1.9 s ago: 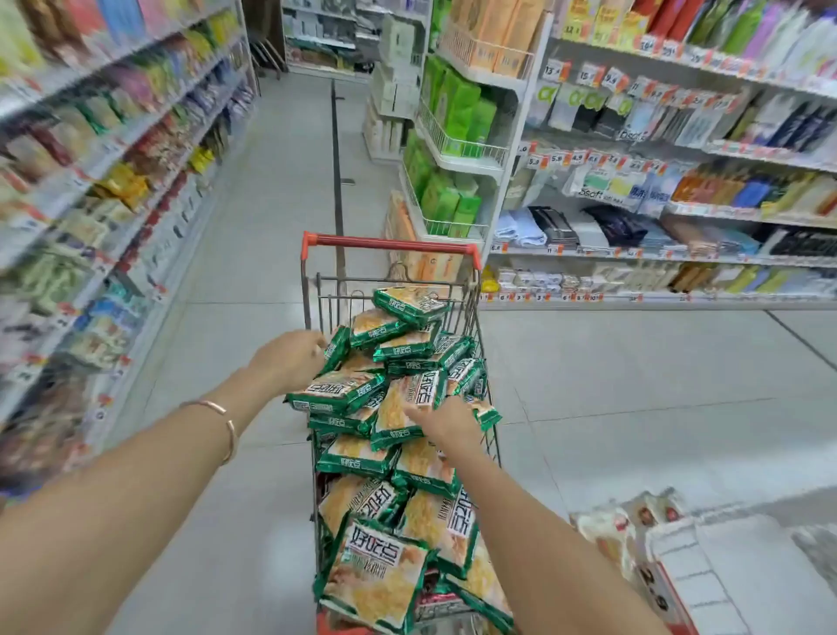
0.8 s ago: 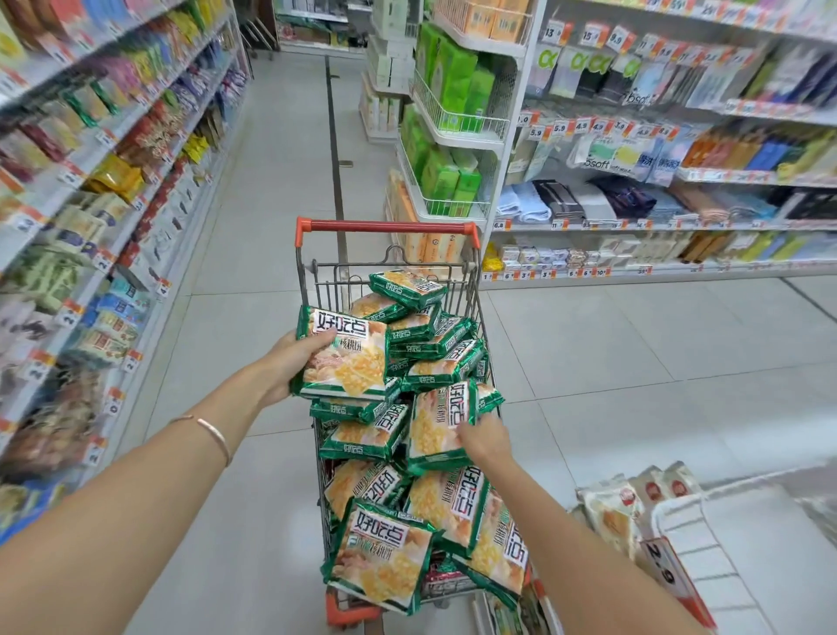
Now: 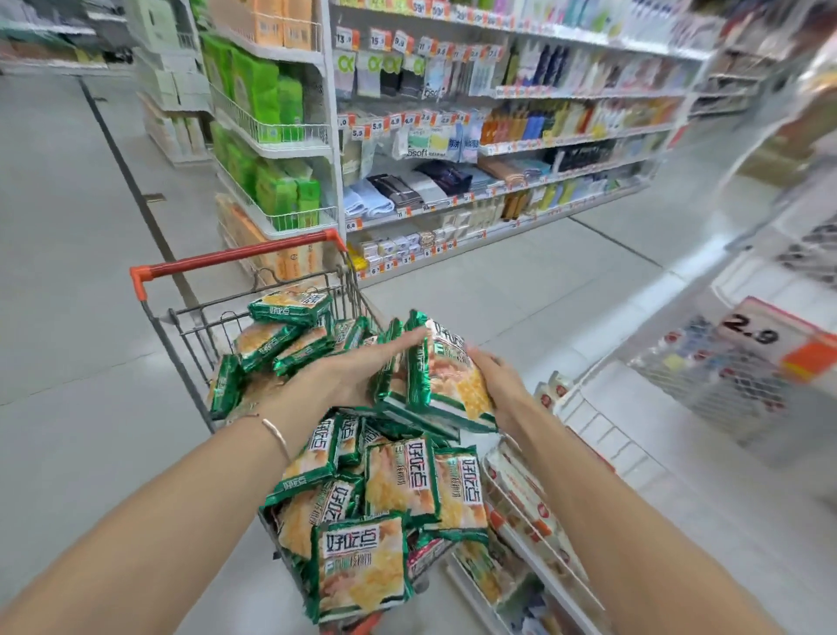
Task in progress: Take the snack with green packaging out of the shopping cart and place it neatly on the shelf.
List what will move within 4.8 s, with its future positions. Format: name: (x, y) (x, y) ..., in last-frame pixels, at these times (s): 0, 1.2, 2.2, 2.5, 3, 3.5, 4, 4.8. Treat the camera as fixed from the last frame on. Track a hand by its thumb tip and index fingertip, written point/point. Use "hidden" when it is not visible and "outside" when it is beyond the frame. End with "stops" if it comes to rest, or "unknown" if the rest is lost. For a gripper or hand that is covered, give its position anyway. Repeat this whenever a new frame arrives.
green biscuit packs: (442, 376) (664, 405) (652, 382) (656, 378) (685, 359) stops
green biscuit packs: (400, 478) (400, 478) (400, 478) (400, 478) (400, 478) (400, 479) (383, 431) (206, 574)
left hand: (426, 326)/(401, 344) (641, 409)/(656, 358) (620, 388)/(678, 340) (627, 367)/(626, 329) (453, 364)/(438, 327) (291, 420)/(284, 405) (350, 437)/(304, 400) (185, 570)/(186, 571)
right hand: (462, 352)/(464, 364) (663, 426)/(676, 397) (650, 411)/(687, 367) (664, 393)/(687, 366) (497, 408)/(505, 374) (409, 470)/(448, 471) (400, 407)/(392, 400) (369, 529)/(365, 520)

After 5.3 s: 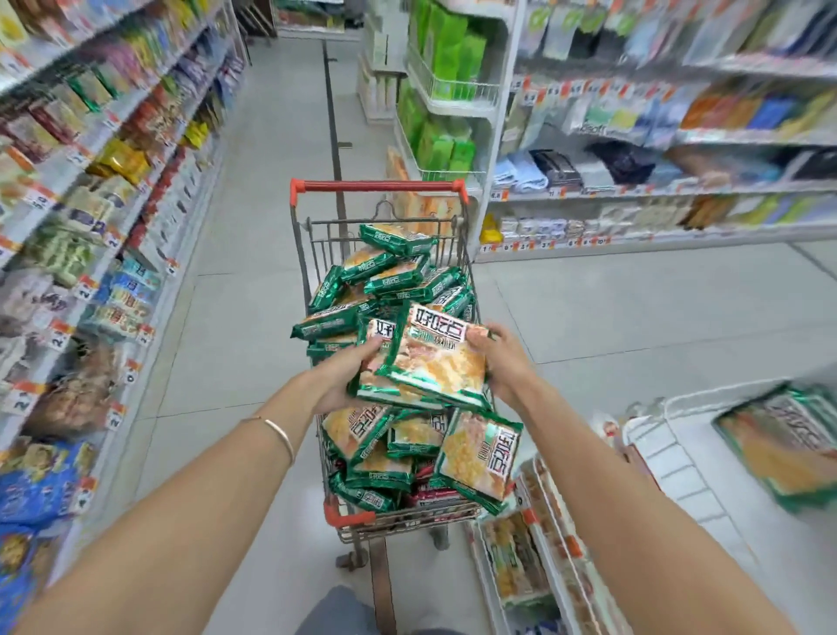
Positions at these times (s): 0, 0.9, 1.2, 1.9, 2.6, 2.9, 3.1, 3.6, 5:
green biscuit packs: (425, 357) (785, 462) (806, 502) (717, 461) (727, 455) (757, 445) stops
green biscuit packs: (479, 457) (479, 457) (479, 457) (479, 457) (479, 457) (479, 457) (479, 457) (474, 456) (348, 374)
left hand: (392, 338)/(389, 363) (775, 424)/(752, 423) (799, 473)/(835, 426) (719, 449)/(793, 393) (715, 412)/(736, 361) (547, 363)/(560, 331) (455, 357)/(463, 326) (370, 398)/(357, 373) (345, 368)/(346, 381)
right hand: (465, 337)/(471, 333) (822, 464)/(793, 470) (811, 508)/outside (717, 479)/(770, 461) (757, 479)/(821, 449) (627, 437)/(644, 409) (535, 412)/(551, 381) (476, 456)/(499, 473) (456, 412)/(463, 400)

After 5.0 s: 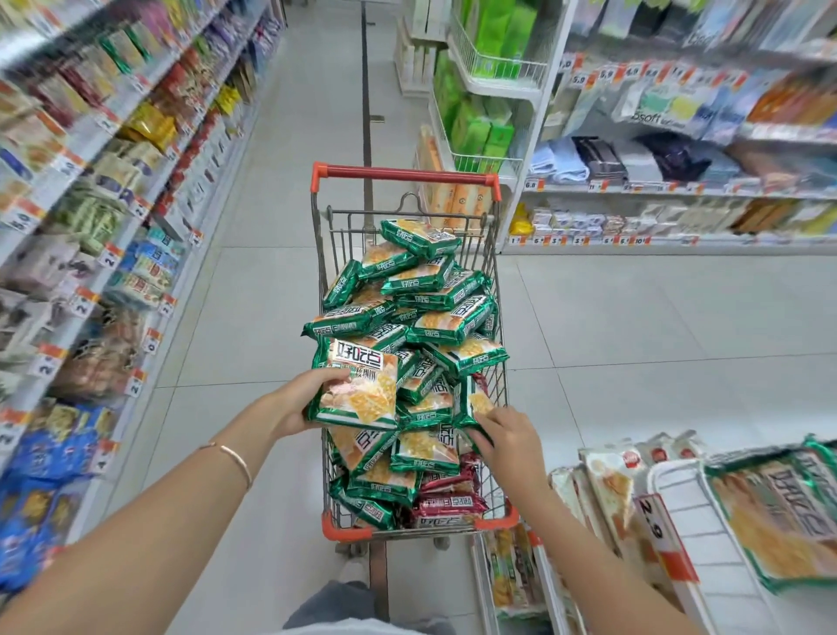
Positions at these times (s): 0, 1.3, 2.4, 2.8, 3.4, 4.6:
green biscuit packs: (357, 384) (493, 383) (806, 552) (766, 549) (744, 534) (749, 533)
left hand: (353, 381)/(353, 394) (477, 388)/(461, 381) (788, 553)/outside (819, 547)/(824, 479) (755, 536)/(802, 466) (457, 342)/(467, 336)
right hand: (468, 436)/(476, 424) (513, 373)/(497, 397) (775, 575)/(836, 568) outside (814, 566)/(798, 546) (550, 423)/(548, 401)

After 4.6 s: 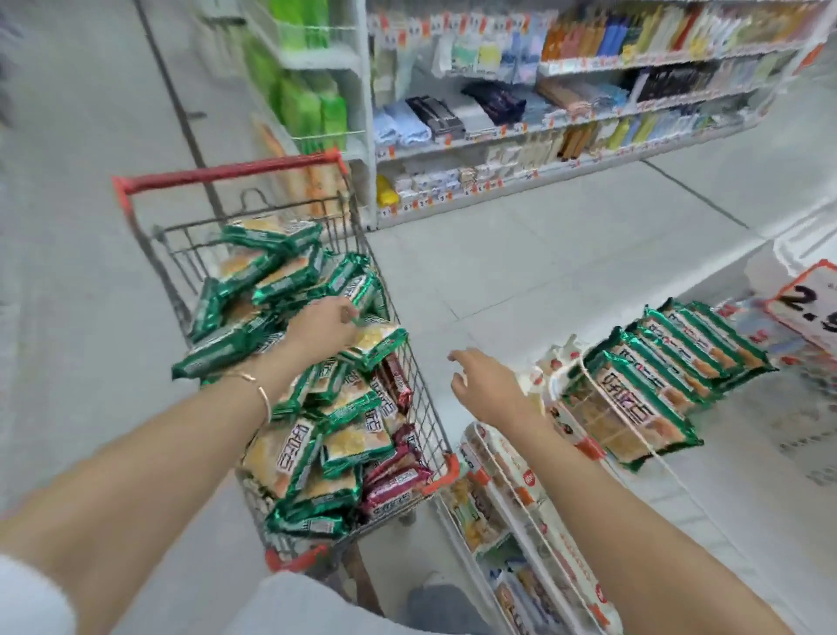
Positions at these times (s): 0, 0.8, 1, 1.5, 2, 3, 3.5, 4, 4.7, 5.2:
green biscuit packs: hidden (256, 394) (289, 382) (265, 332) (195, 335) (512, 390) outside (760, 465) (772, 437) (773, 431)
left hand: (348, 328)/(357, 319) (109, 481)/(118, 471) (179, 406)/(183, 405) (280, 337)/(287, 358) (219, 337)/(231, 348) (493, 357)/(473, 368) outside/(834, 436) (711, 443)/(799, 391) (721, 413)/(794, 366) (721, 411)/(806, 372)
right hand: (457, 375)/(450, 355) (287, 394)/(304, 401) (324, 365)/(350, 373) (348, 288)/(352, 302) (358, 304)/(376, 306) (532, 350)/(509, 374) outside (755, 481)/(828, 462) (738, 452)/(803, 435) (738, 466)/(776, 418)

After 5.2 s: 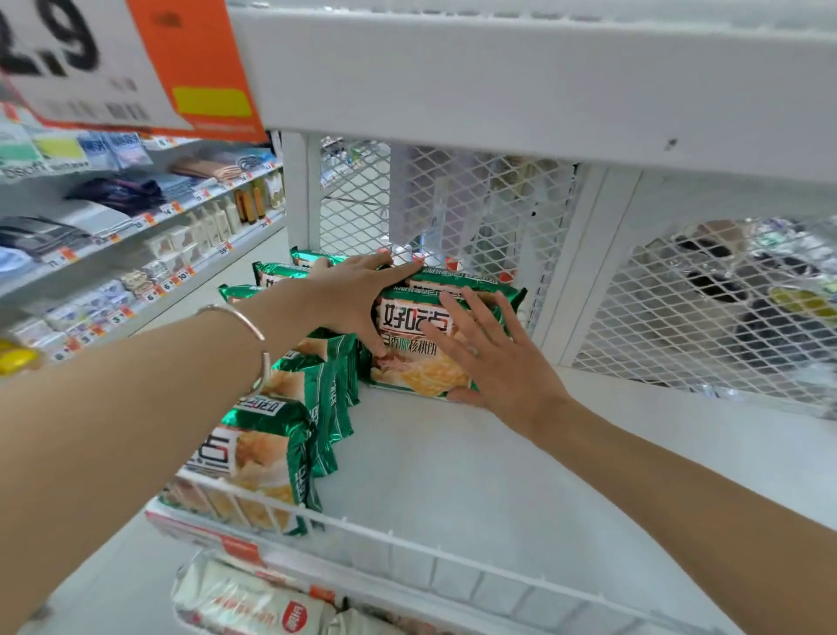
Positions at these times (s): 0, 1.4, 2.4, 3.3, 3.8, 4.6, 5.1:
green biscuit packs: (432, 338) hidden hidden hidden (451, 312) stops
green biscuit packs: hidden hidden hidden hidden hidden (469, 393) (418, 402)

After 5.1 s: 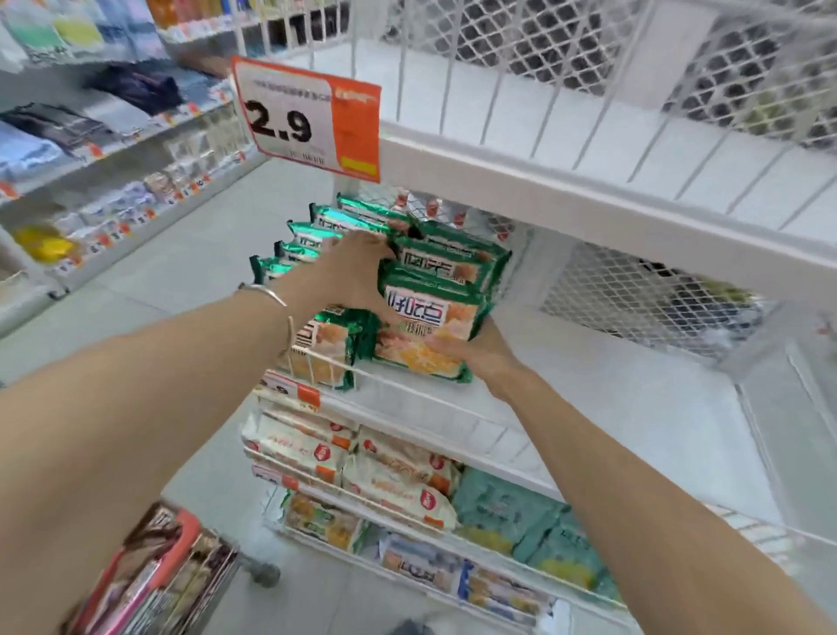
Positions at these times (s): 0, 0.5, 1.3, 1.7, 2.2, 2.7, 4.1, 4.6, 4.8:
green biscuit packs: (426, 321) (420, 325) (414, 320) (410, 316) (407, 328) stops
left hand: (410, 325)/(396, 249) (395, 330)/(408, 244) (383, 329)/(408, 245) (339, 276)/(326, 221) outside outside outside outside outside
right hand: (418, 337)/(450, 304) (409, 350)/(449, 302) (424, 353)/(435, 272) (387, 334)/(412, 273) (146, 482)/(144, 447) outside outside outside (55, 426)/(30, 443)

